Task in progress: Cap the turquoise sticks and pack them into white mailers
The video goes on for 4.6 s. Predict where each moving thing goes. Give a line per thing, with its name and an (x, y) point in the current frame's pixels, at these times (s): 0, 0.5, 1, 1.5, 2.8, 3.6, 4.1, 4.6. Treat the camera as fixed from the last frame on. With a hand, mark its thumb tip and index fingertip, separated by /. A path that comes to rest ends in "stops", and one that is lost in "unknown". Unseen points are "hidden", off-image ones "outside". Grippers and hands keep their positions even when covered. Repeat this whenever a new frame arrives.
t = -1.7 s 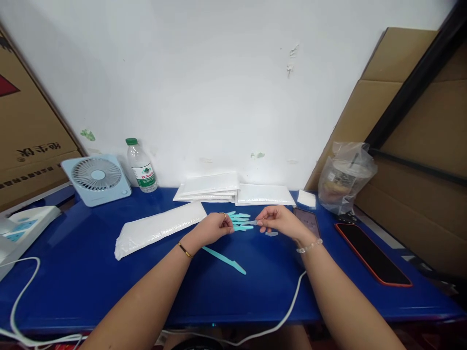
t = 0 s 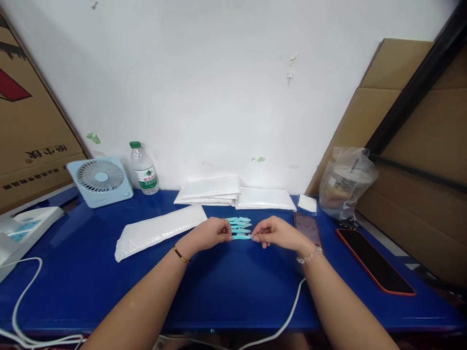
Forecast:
white bubble mailer: (161, 231) (161, 231) (161, 231) (161, 231) (161, 231) (166, 229) (176, 228) (216, 263)
bunch of turquoise sticks: (238, 225) (236, 226) (241, 246) (250, 245) (260, 286) (308, 304) hidden hidden
turquoise stick: (233, 236) (239, 246) hidden hidden hidden hidden hidden hidden
left hand: (234, 238)/(230, 240) (238, 245)/(233, 216) (235, 247)/(236, 238) (249, 232)/(247, 230) (265, 256)/(253, 233) (162, 252)/(158, 212) (178, 212)/(192, 217) (230, 236)/(236, 248)
right hand: (254, 240)/(252, 241) (248, 247)/(246, 239) (246, 247)/(243, 237) (241, 238)/(237, 220) (323, 252)/(334, 222) (271, 240)/(263, 240) (286, 256)/(281, 265) (212, 315)/(218, 300)

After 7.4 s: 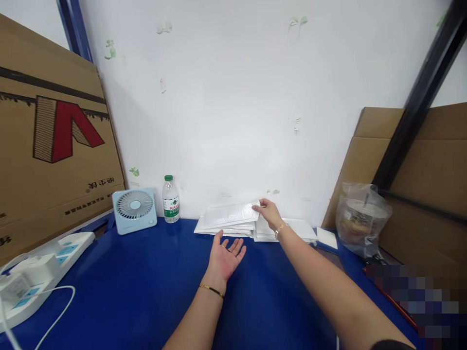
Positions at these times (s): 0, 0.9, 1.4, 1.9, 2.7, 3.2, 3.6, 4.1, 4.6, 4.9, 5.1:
white bubble mailer: (243, 224) (261, 232) (240, 232) (213, 228) (187, 269) stops
bunch of turquoise sticks: hidden (278, 285) (287, 277) (281, 287) (294, 278) stops
left hand: (223, 230)/(227, 237) (268, 228)/(256, 214) (231, 217)/(222, 206) (225, 237)/(216, 212) (265, 259)/(262, 263) (255, 255)/(253, 258) (261, 263)/(258, 261) (254, 257)/(252, 256) (267, 267)/(262, 268) (258, 258)/(254, 260) (269, 268)/(263, 264)

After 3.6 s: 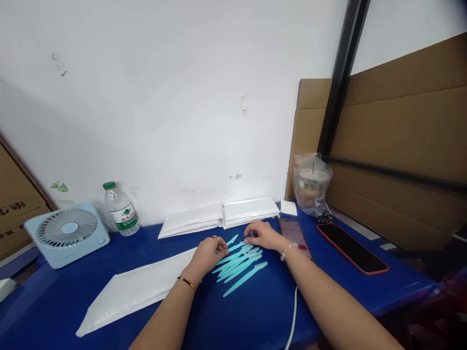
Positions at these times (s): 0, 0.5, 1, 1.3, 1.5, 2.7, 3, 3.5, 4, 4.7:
left hand: (228, 252)/(226, 250) (221, 248)/(220, 248) (233, 255)/(230, 257) (225, 249)/(222, 251) (234, 255)/(230, 253) (234, 252)/(229, 250) (241, 259)/(237, 261) (239, 253)/(238, 257) (234, 246)/(232, 252) (247, 267)/(243, 263)
right hand: (245, 241)/(247, 238) (252, 235)/(254, 235) (250, 247)/(251, 245) (254, 237)/(256, 236) (253, 251)/(254, 247) (260, 248)/(259, 244) (256, 254)/(256, 250) (252, 244)/(253, 241) (247, 244)/(248, 243) (263, 267)/(261, 264)

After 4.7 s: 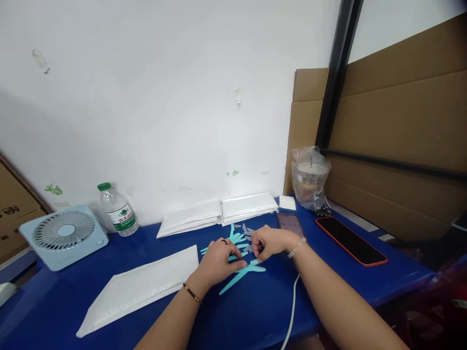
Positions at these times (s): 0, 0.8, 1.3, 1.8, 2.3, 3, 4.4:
turquoise stick: (240, 276) (240, 276) (236, 257) hidden hidden hidden hidden
turquoise stick: hidden hidden hidden (223, 234) (221, 241) (226, 238) (226, 252)
left hand: (245, 264)/(241, 260) (235, 248)/(229, 257) (241, 257)/(238, 261) (229, 242)/(222, 242) (231, 240)/(226, 247) (226, 233)/(230, 248) (229, 239)/(229, 249)
right hand: (261, 263)/(260, 260) (257, 235)/(257, 235) (250, 257)/(251, 253) (252, 218)/(251, 217) (248, 215)/(247, 219) (245, 220)/(242, 221) (244, 247)/(243, 245)

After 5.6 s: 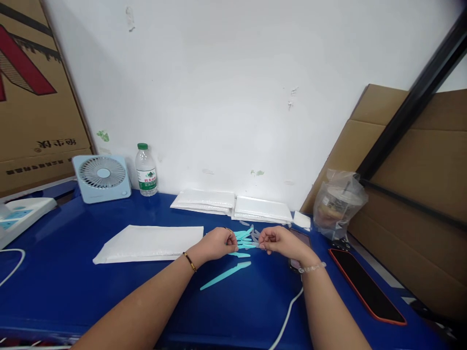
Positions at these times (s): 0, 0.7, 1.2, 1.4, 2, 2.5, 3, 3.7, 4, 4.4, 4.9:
left hand: (238, 249)/(235, 249) (234, 254)/(234, 250) (232, 251)/(229, 249) (232, 250)/(229, 248) (234, 246)/(234, 243) (234, 242)/(232, 244) (239, 236)/(234, 237) (232, 240)/(230, 232) (228, 235)/(228, 237) (227, 236)/(230, 233) (227, 235)/(227, 238)
right hand: (261, 246)/(260, 246) (256, 250)/(253, 246) (258, 249)/(258, 250) (258, 250)/(257, 253) (266, 241)/(266, 242) (266, 235)/(265, 236) (267, 221)/(269, 229) (255, 245)/(257, 244) (262, 246)/(261, 247) (261, 245)/(261, 245) (259, 241)/(258, 241)

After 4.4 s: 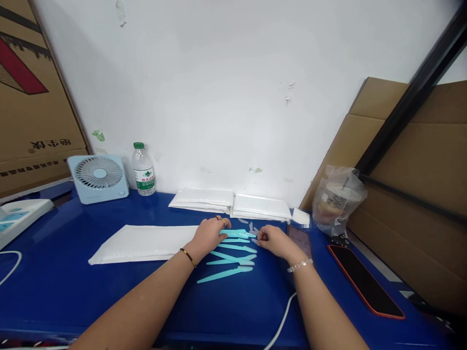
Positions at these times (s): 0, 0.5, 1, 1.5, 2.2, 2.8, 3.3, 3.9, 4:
left hand: (226, 234)/(228, 231) (225, 233)/(225, 236) (232, 245)/(231, 247) (225, 234)/(225, 236) (224, 236)/(223, 238) (223, 229)/(221, 233) (225, 230)/(223, 235) (221, 228)/(222, 232) (221, 227)/(222, 232)
right hand: (260, 243)/(260, 242) (258, 238)/(257, 239) (254, 249)/(253, 249) (260, 233)/(257, 233) (255, 241)/(255, 244) (259, 234)/(257, 235) (252, 237)/(248, 238) (253, 231)/(253, 232) (253, 231)/(252, 232)

